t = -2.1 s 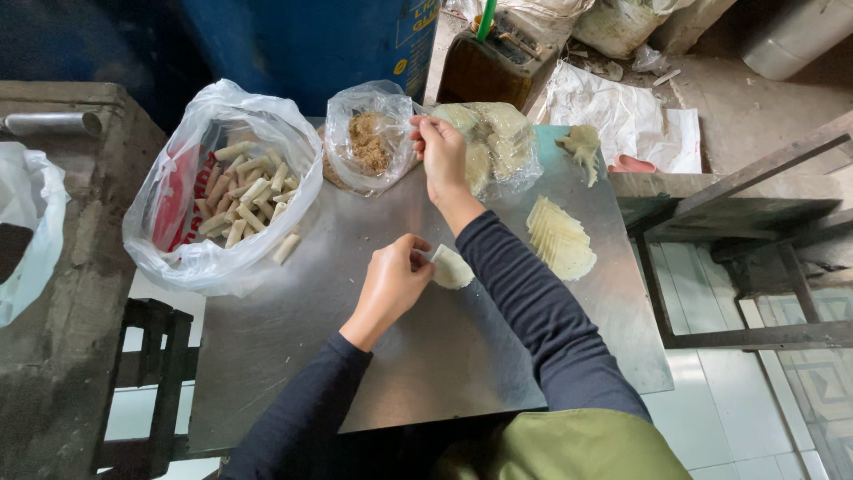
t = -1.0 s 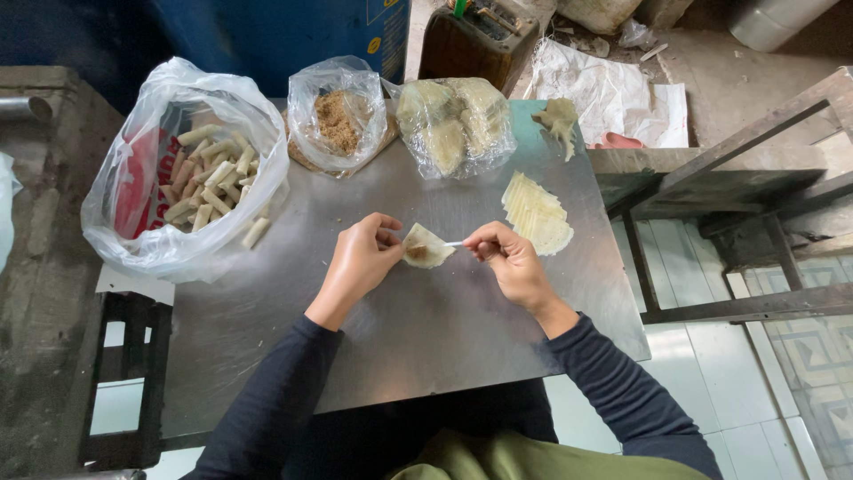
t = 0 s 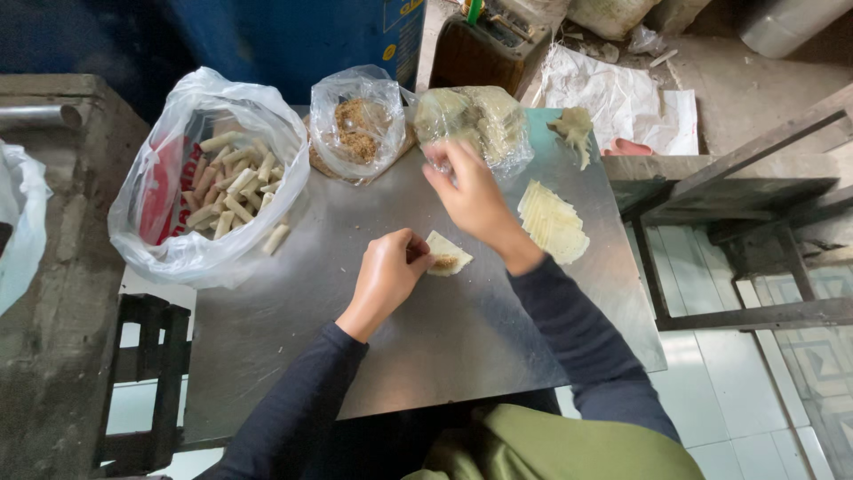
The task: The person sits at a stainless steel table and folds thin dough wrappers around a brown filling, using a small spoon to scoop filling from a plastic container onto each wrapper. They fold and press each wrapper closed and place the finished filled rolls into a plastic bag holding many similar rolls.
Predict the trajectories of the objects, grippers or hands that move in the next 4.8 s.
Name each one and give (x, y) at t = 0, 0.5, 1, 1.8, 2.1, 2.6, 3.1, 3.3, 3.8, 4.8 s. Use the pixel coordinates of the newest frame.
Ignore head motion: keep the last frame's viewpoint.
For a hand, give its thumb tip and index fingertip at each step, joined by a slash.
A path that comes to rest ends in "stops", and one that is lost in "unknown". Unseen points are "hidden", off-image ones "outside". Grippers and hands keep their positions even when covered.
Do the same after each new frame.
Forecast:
thin dough wrapper: (445, 256) (442, 258) (437, 259) (432, 242) (432, 242) (432, 240) (430, 237) (429, 233) (424, 213) hidden
left hand: (429, 256)/(419, 248) (426, 261)/(423, 253) (428, 264)/(424, 257) (428, 256)/(423, 250) (422, 250)/(420, 248) (423, 248)/(420, 244) (422, 237)/(421, 237) (417, 240)/(417, 240) (411, 200)/(411, 197) (276, 158)/(273, 150)
right hand: (427, 170)/(429, 153) (468, 262)/(474, 259) (453, 270)/(450, 255) (440, 248)/(434, 242) (440, 247)/(442, 242) (440, 245)/(443, 240) (435, 238)/(439, 234) (436, 236)/(438, 234) (431, 185)/(436, 185) (535, 257)/(540, 250)

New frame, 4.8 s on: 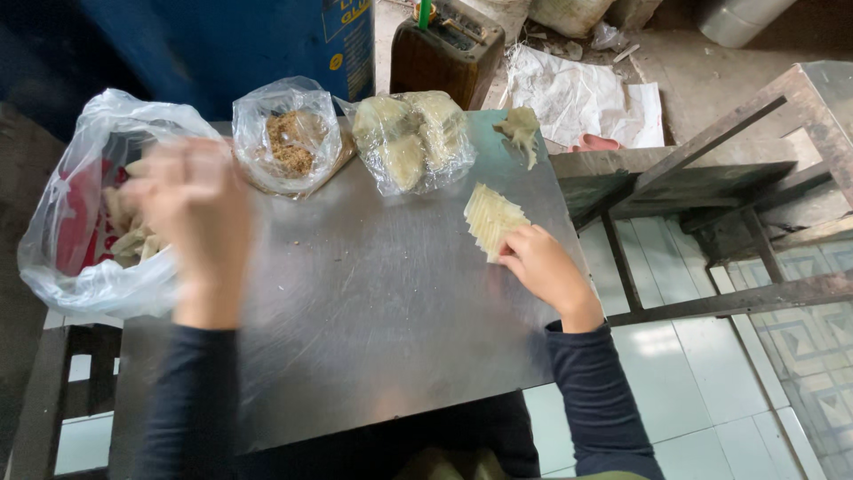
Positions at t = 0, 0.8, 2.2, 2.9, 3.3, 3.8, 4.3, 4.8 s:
small metal spoon: hidden hidden (324, 135) (380, 180) (412, 261) (420, 282) (334, 134) hidden
thin speckled dough wrapper: hidden (552, 215) hidden (399, 276) stops
left hand: (223, 178)/(220, 169) (495, 233)/(492, 228) (374, 268)/(368, 249) (360, 272)/(355, 252) (355, 274)/(353, 254) (356, 275)/(352, 255) (368, 268)/(366, 257) (379, 280)/(376, 277)
right hand: (500, 260)/(504, 253) (569, 205)/(567, 202) (327, 129)/(328, 124) (424, 187)/(418, 183) (450, 261)/(439, 253) (464, 300)/(445, 290) (342, 157)/(341, 124) (417, 278)/(423, 271)

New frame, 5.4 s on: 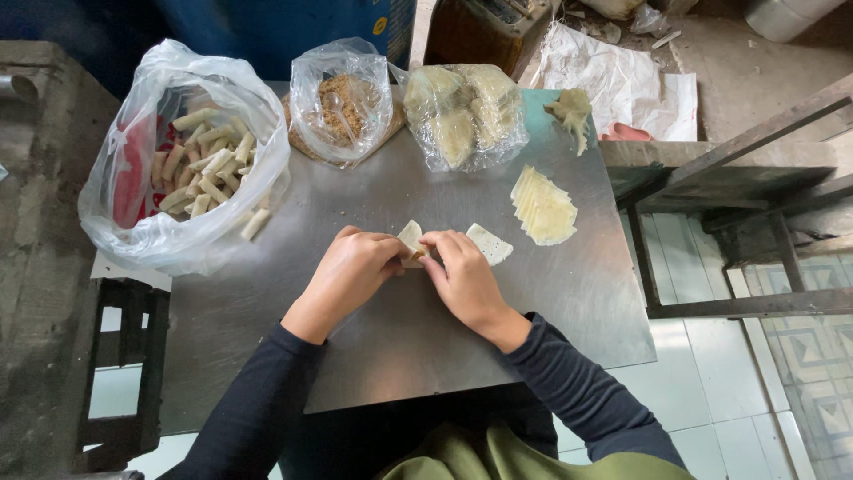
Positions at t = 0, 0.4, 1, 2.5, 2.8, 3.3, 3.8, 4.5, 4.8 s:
thin dough wrapper: (412, 245) (411, 242) (406, 239) (412, 242) (408, 223) (257, 134) hidden hidden hidden
thin speckled dough wrapper: (489, 245) (489, 245) (489, 245) (489, 245) (489, 245) (456, 250) (412, 247) stops
white plastic bag of rolls with red print: (187, 160) (187, 160) (187, 160) (187, 160) (187, 160) (187, 160) (187, 160) (204, 159) (205, 118)
left hand: (401, 267)/(403, 257) (396, 265)/(402, 263) (399, 239)/(394, 230) (401, 248)/(399, 249) (395, 206)/(392, 203) (246, 134)/(232, 156) (393, 229)/(361, 226) (148, 167)/(117, 166) (111, 73)/(84, 70)
right hand: (425, 259)/(424, 242) (419, 264)/(415, 245) (411, 236)/(418, 225) (420, 246)/(421, 244) (414, 204)/(421, 201) (454, 245)/(462, 241) (357, 125)/(369, 118) (262, 183)/(235, 174) (283, 155)/(270, 147)

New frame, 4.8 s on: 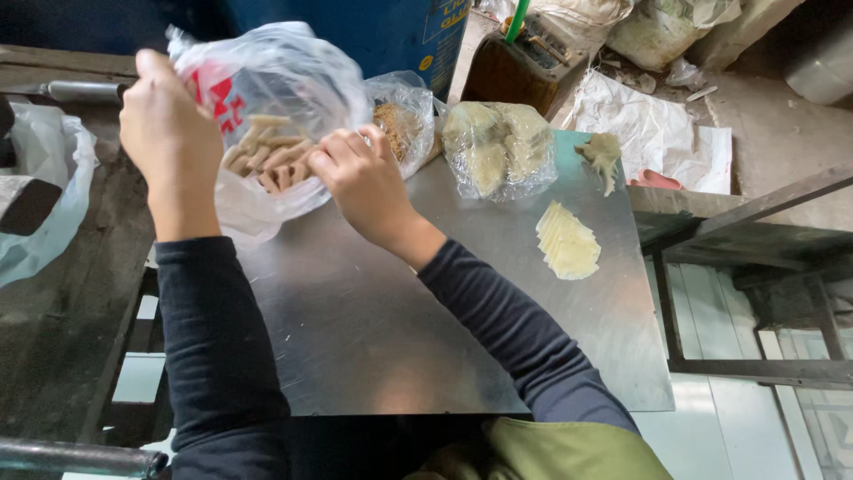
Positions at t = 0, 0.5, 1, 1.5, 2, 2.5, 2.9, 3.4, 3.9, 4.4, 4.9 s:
small metal spoon: hidden hidden hidden hidden (402, 117) (430, 135) (469, 254) (464, 274) (460, 170) hidden hidden
white plastic bag of rolls with red print: (267, 131) (282, 177) stops
left hand: (191, 86)/(169, 82) (198, 151)/(175, 144) (410, 261)/(400, 255) (439, 273)/(429, 268) (427, 263)/(428, 252) (421, 268)/(419, 254) (420, 271)/(418, 256) (419, 275)/(416, 258) (416, 272)/(423, 256) (434, 285)/(428, 283) (430, 297)/(431, 285)
right hand: (329, 170)/(318, 161) (408, 144)/(393, 129) (401, 153)/(404, 151) (386, 82)/(380, 85) (413, 99)/(405, 105) (472, 124)/(459, 124) (504, 244)/(492, 244) (495, 276)/(485, 274) (494, 193)/(487, 179) (468, 250)/(472, 233) (464, 286)/(469, 278)

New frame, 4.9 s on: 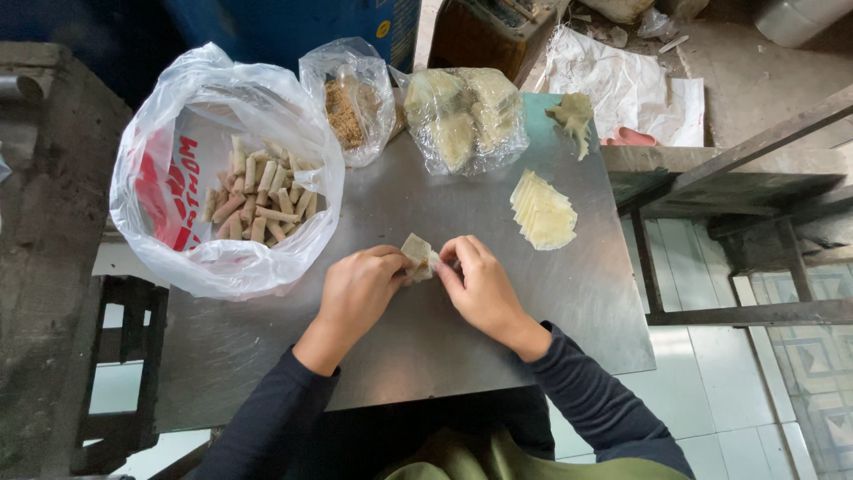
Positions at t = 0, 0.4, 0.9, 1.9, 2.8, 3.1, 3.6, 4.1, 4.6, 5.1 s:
thin speckled dough wrapper: (418, 259) (418, 256) (417, 250) (413, 242) (410, 237) (411, 231) (403, 207) hidden hidden hidden
left hand: (408, 280)/(409, 267) (408, 278)/(412, 273) (410, 268)/(405, 264) (398, 254)/(400, 250) (403, 242)/(408, 243) (399, 232)/(392, 234) (410, 202)/(397, 200) (205, 101)/(201, 89) (486, 220)/(498, 217) (500, 217)/(502, 217)
right hand: (442, 266)/(447, 257) (429, 277)/(425, 260) (424, 270)/(418, 261) (418, 251)/(422, 246) (420, 242)/(424, 235) (418, 229)/(424, 224) (452, 192)/(465, 170) outside/(208, 464) (512, 232)/(519, 214) (523, 231)/(526, 221)

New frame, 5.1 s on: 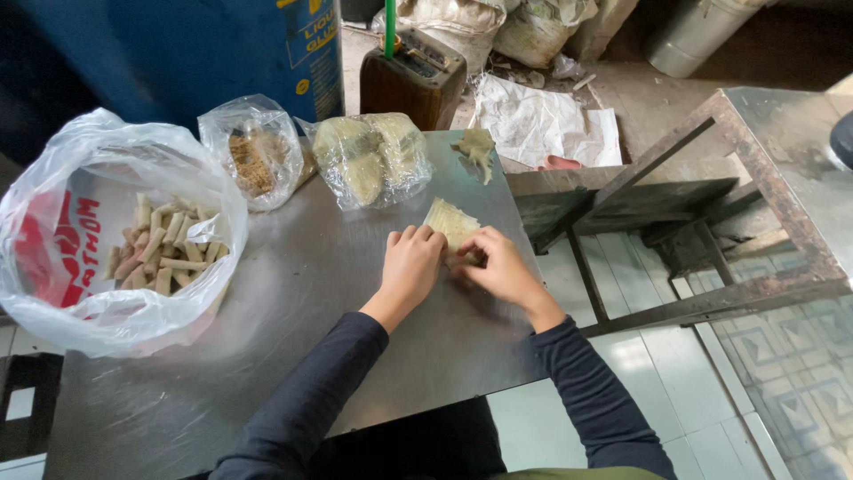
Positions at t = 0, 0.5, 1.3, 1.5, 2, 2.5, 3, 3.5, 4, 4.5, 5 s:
small metal spoon: hidden hidden hidden hidden (294, 136) (311, 165) (354, 181) (392, 269) (383, 290) (328, 174) hidden
thin dough wrapper: hidden (483, 226) (370, 281) (374, 283) (378, 282) (376, 283) (375, 283) (370, 283) (367, 283) (371, 280) (374, 281)
left hand: (439, 251)/(441, 251) (446, 269)/(451, 257) (353, 273)/(344, 273) (353, 272)/(345, 277) (359, 277)/(353, 277) (357, 278)/(351, 276) (355, 284)/(348, 282) (343, 289)/(347, 282) (336, 281)/(340, 284) (338, 283)/(346, 271) (357, 290)/(355, 277)
right hand: (462, 263)/(464, 252) (492, 212)/(488, 210) (312, 195)/(313, 177) (297, 190)/(295, 190) (314, 140)/(308, 135) (322, 153)/(317, 159) (397, 165)/(387, 168) (423, 261)/(412, 261) (411, 302)/(400, 295) (354, 197)/(343, 186) (395, 283)/(395, 269)

